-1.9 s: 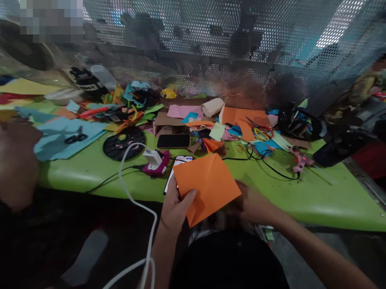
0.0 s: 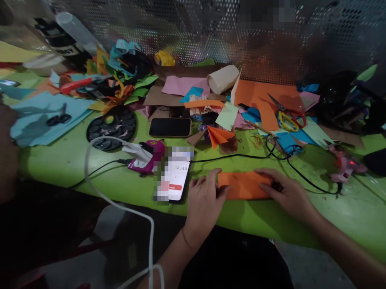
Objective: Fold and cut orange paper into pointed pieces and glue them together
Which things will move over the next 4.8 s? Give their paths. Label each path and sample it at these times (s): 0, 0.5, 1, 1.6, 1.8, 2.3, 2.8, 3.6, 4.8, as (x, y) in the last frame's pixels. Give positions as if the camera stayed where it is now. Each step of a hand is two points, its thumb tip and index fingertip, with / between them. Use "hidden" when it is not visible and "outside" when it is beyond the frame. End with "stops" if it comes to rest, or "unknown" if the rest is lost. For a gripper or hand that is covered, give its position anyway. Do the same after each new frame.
left hand: (223, 186)/(221, 172) (224, 187)/(222, 183) (224, 185)/(222, 185) (224, 184)/(221, 183) (224, 183)/(221, 183) (223, 183)/(221, 183) (223, 182)/(221, 183) (225, 182)/(221, 183) (242, 222)/(244, 192)
right hand: (262, 183)/(256, 171) (263, 185)/(258, 185) (262, 187)/(258, 186) (262, 188)/(258, 187) (263, 187)/(258, 187) (264, 187)/(258, 186) (264, 188)/(258, 189) (265, 187)/(258, 183) (252, 231)/(245, 203)

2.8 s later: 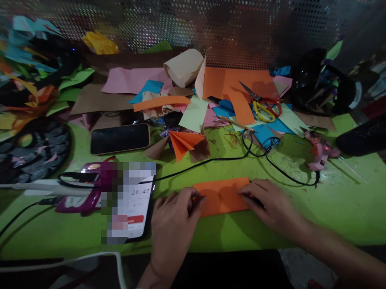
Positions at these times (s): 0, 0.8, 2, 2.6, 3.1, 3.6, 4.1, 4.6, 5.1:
orange paper square: (222, 197) (222, 196) (225, 195) (224, 199) (219, 197) (230, 220) (239, 221) (227, 201) (230, 199)
left hand: (200, 197)/(197, 199) (202, 196)/(197, 199) (226, 238)/(224, 204) (197, 243)/(203, 217) (191, 234)/(188, 208) (191, 224)/(209, 205) (212, 234)/(233, 227) (215, 218)/(215, 217) (207, 206)/(204, 185)
right hand: (246, 195)/(240, 196) (246, 192)/(240, 189) (236, 251)/(225, 220) (258, 229)/(245, 212) (228, 207)/(214, 181) (254, 208)/(246, 214) (261, 205)/(248, 204) (254, 208)/(250, 206) (252, 197)/(245, 184)

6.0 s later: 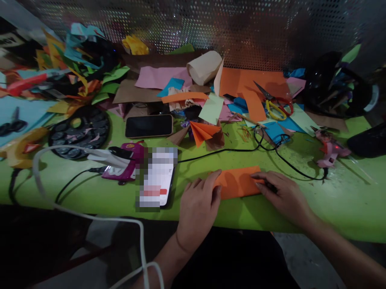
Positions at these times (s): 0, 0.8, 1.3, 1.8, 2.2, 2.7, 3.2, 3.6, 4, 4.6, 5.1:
orange paper square: (238, 182) (236, 183) (235, 181) (235, 181) (235, 181) (237, 184) (237, 181) (250, 173) (235, 181) (251, 198) (258, 197)
left hand: (217, 186)/(221, 172) (217, 186)/(223, 177) (224, 195)/(236, 187) (237, 218)/(238, 193) (226, 219)/(233, 194) (218, 221)/(223, 196) (217, 213)/(213, 180) (229, 217)/(219, 176) (227, 185)/(228, 178) (237, 192)/(240, 183) (250, 200)/(246, 183)
right hand: (258, 182)/(252, 178) (257, 181)/(250, 177) (256, 182)/(251, 176) (252, 205)/(244, 190) (256, 217)/(247, 195) (273, 193)/(271, 175) (258, 179)/(252, 165) (268, 202)/(261, 206) (262, 204)/(251, 194) (270, 178)/(273, 149) (290, 175)/(267, 157)

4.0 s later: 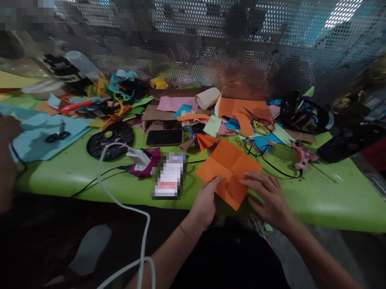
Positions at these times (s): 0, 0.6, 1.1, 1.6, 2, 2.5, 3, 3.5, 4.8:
orange paper square: (229, 173) (241, 184) (245, 182) (240, 185) (247, 191) (235, 185) (230, 176) (231, 177) (255, 138)
left hand: (223, 175)/(224, 173) (231, 182)/(234, 177) (239, 184)/(238, 176) (249, 186)/(244, 180) (238, 187)/(241, 180) (224, 186)/(227, 164) (224, 191)/(222, 182) (216, 179)/(221, 171) (246, 147)/(245, 153)
right hand: (251, 193)/(241, 183) (254, 171)/(255, 150) (268, 168)/(252, 156) unknown

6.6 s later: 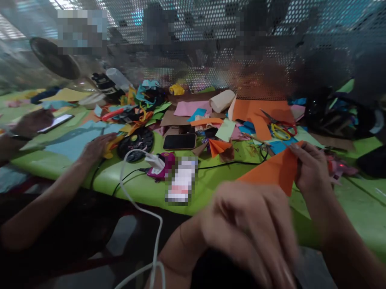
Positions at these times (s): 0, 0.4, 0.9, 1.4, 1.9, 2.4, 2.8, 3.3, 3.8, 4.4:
orange paper square: (274, 173) (271, 165) (261, 159) (259, 151) (265, 157) (263, 160) (263, 157) (266, 156) stops
left hand: (266, 241)/(284, 249) (261, 154)/(260, 153) (249, 155)/(246, 159) (244, 151)/(243, 156) (243, 156)/(247, 157) (245, 154)/(247, 157) (245, 152)/(246, 155) (247, 154)/(250, 156) (245, 154)/(250, 152) (249, 160)/(256, 148)
right hand: (289, 145)/(293, 148) (287, 140)/(290, 146) (276, 141)/(275, 139) (273, 147)/(273, 146) (268, 149)/(264, 152) (263, 153)/(261, 155) (255, 161)/(256, 157) (259, 156)/(256, 153) (258, 155)/(258, 154) (258, 155)/(259, 155)

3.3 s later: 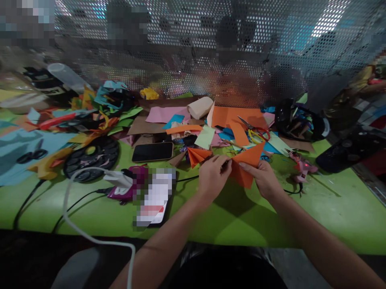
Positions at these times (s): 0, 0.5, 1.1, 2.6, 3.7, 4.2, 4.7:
orange paper square: (246, 163) (246, 166) (247, 164) (246, 155) (249, 153) stops
left hand: (229, 162)/(231, 164) (226, 162)/(231, 160) (231, 168)/(237, 155) (233, 168)/(234, 163) stops

